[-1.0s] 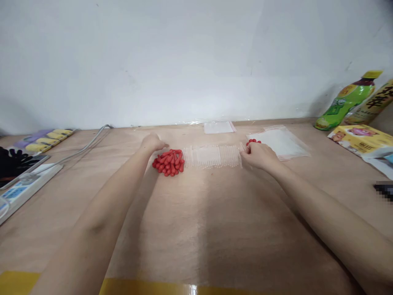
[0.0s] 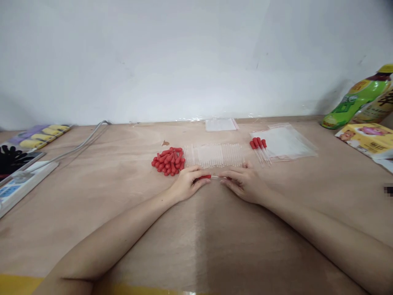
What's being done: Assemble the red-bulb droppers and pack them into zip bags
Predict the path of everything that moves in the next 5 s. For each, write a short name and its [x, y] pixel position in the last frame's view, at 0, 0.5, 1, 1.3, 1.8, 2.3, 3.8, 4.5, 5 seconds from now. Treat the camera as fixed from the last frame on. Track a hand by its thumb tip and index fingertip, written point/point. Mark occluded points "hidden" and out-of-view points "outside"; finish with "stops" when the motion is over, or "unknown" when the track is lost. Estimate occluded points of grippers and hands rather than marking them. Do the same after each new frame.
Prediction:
red rubber bulb: [206, 177] [206, 179] [207, 182] [205, 181] [204, 183] [205, 180] [248, 145] stops
clear glass dropper tube: [219, 177] [218, 180] [218, 182] [217, 181] [216, 183] [215, 182] hidden hidden [255, 157]
red rubber bulb: hidden hidden hidden hidden hidden hidden hidden [174, 133] [203, 175]
clear glass dropper tube: hidden hidden hidden hidden hidden hidden hidden [242, 149] [224, 166]
left hand: [209, 180]/[214, 175] [210, 182]/[212, 179] [210, 185]/[213, 183] [209, 185]/[211, 182] [211, 187]/[210, 183] [211, 185]/[210, 180] [177, 147]/[172, 146] [185, 140]/[183, 140] [203, 174]/[208, 169]
right hand: [224, 180]/[219, 178] [226, 182]/[216, 180] [224, 183]/[216, 181] [224, 182]/[217, 179] [221, 182]/[220, 187] [219, 182]/[220, 188] [246, 156]/[248, 156] [246, 153]/[248, 157] [229, 168]/[224, 166]

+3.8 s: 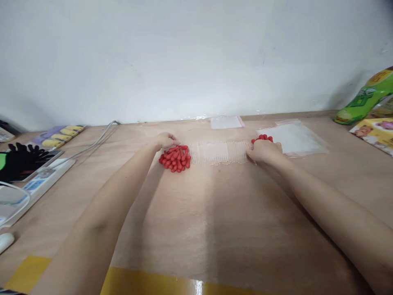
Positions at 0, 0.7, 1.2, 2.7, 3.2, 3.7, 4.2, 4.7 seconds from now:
red rubber bulb: hidden [180, 131] [209, 171] [209, 174] [210, 175] [211, 174] [244, 137] [246, 140]
clear glass dropper tube: hidden [248, 146] [229, 163] [220, 176] [220, 177] [220, 176] [249, 146] hidden
left hand: [183, 145]/[178, 144] [191, 137]/[189, 138] [208, 171]/[213, 165] [213, 178]/[214, 176] [214, 181]/[215, 178] [213, 179]/[216, 177] [199, 163]/[199, 159] [187, 152]/[185, 146]
right hand: [252, 153]/[254, 153] [252, 151]/[254, 154] [234, 164]/[230, 163] [225, 177]/[221, 178] [224, 176]/[224, 180] [222, 175]/[224, 184] [249, 146]/[254, 153] [250, 146]/[256, 154]

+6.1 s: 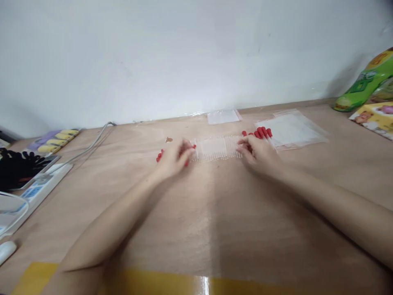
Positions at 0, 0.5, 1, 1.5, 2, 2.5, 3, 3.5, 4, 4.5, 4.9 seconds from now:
red rubber bulb: [192, 147] [206, 165] [209, 172] [207, 172] [206, 171] [254, 125] hidden hidden hidden hidden hidden
clear glass dropper tube: [238, 144] [218, 166] [220, 171] [219, 172] [217, 171] [264, 131] hidden hidden hidden hidden hidden
red rubber bulb: hidden hidden hidden hidden hidden hidden hidden hidden hidden [168, 130] [204, 162]
clear glass dropper tube: hidden hidden hidden hidden hidden hidden hidden hidden [245, 136] [244, 142] [232, 152]
left hand: [192, 149]/[190, 150] [210, 168]/[211, 166] [212, 174]/[214, 174] [214, 175]/[214, 174] [213, 174]/[214, 173] [211, 173]/[212, 170] [211, 174]/[213, 170] [210, 172]/[212, 169] [178, 145]/[173, 144] [170, 131]/[173, 130] [206, 162]/[203, 159]
right hand: [239, 148]/[238, 146] [227, 170]/[226, 170] [227, 170]/[226, 173] [224, 170]/[226, 176] [220, 169]/[223, 178] [259, 132]/[265, 140] [257, 141]/[266, 146] [244, 142]/[249, 145] [249, 140]/[252, 143] [250, 148]/[252, 147] [240, 157]/[238, 156]

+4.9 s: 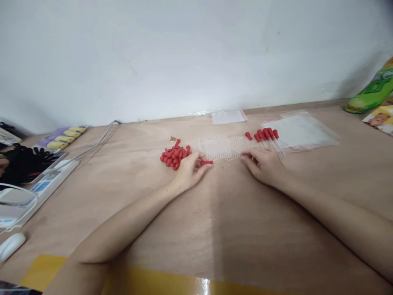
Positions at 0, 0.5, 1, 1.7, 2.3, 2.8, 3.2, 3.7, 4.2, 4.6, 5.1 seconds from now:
red rubber bulb: [207, 162] [211, 164] [211, 163] [213, 172] [212, 174] [249, 132] hidden hidden hidden hidden hidden
clear glass dropper tube: [236, 153] [223, 164] [223, 165] [225, 170] [222, 173] [258, 140] hidden hidden hidden hidden hidden
clear glass dropper tube: hidden hidden hidden hidden hidden hidden hidden hidden hidden [244, 134] [223, 165]
left hand: [209, 163]/[206, 159] [215, 167]/[217, 164] [214, 166]/[216, 165] [218, 173]/[220, 173] [217, 176]/[219, 174] [211, 171]/[213, 160] [212, 172]/[214, 164] [180, 142]/[176, 139] [178, 141]/[176, 135] [209, 158]/[207, 156] [212, 166]/[212, 162]
right hand: [245, 158]/[242, 157] [232, 168]/[230, 168] [233, 168]/[231, 170] [234, 169]/[230, 172] [226, 171]/[231, 180] [256, 143]/[263, 151] [266, 144]/[273, 149] [248, 143]/[255, 149] [244, 145]/[248, 147] [244, 140]/[246, 144] [234, 170]/[229, 168]

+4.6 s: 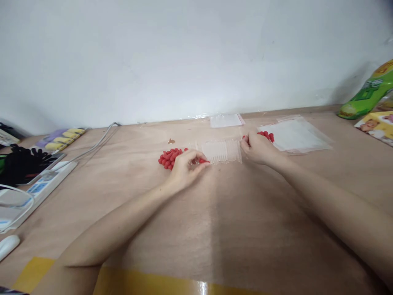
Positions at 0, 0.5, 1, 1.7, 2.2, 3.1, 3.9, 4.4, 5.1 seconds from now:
red rubber bulb: [204, 161] [207, 166] [208, 168] [210, 174] [211, 172] [265, 133] stops
clear glass dropper tube: [241, 138] [220, 167] [220, 170] [223, 174] [222, 173] [269, 144] stops
red rubber bulb: hidden hidden hidden hidden hidden hidden hidden [184, 150] [205, 174]
clear glass dropper tube: hidden hidden hidden hidden hidden hidden hidden [247, 154] [224, 169]
left hand: [207, 161]/[205, 159] [210, 169]/[210, 165] [213, 172]/[213, 168] [216, 178]/[217, 176] [216, 176]/[217, 174] [211, 175]/[213, 167] [185, 145]/[182, 145] [190, 150]/[185, 154] [212, 179]/[212, 174]
right hand: [241, 144]/[243, 148] [231, 173]/[226, 171] [230, 176]/[225, 175] [230, 175]/[227, 178] [226, 173]/[228, 181] [267, 143]/[275, 148] [250, 147]/[252, 151] [254, 159]/[256, 162] [235, 174]/[229, 169]

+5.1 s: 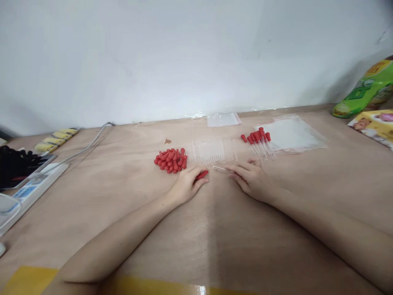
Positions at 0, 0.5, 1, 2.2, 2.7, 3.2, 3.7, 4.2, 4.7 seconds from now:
red rubber bulb: [202, 175] [204, 174] [205, 173] [206, 178] [212, 176] [249, 136] [250, 135] hidden hidden
clear glass dropper tube: [222, 169] [218, 174] [219, 175] [218, 177] [225, 180] [254, 148] hidden hidden hidden
left hand: [209, 180]/[209, 175] [209, 177]/[211, 173] [209, 177]/[210, 173] [213, 181]/[214, 180] [210, 178]/[210, 170] [209, 177]/[209, 174] [209, 177]/[209, 176] [192, 153]/[191, 154] [189, 157]/[186, 157]
right hand: [233, 174]/[226, 169] [229, 179]/[223, 178] [229, 180]/[222, 178] [223, 177]/[227, 184] [232, 180]/[235, 189] [252, 143]/[257, 151] [252, 144]/[258, 153] [239, 149]/[241, 150] [246, 148]/[246, 148]

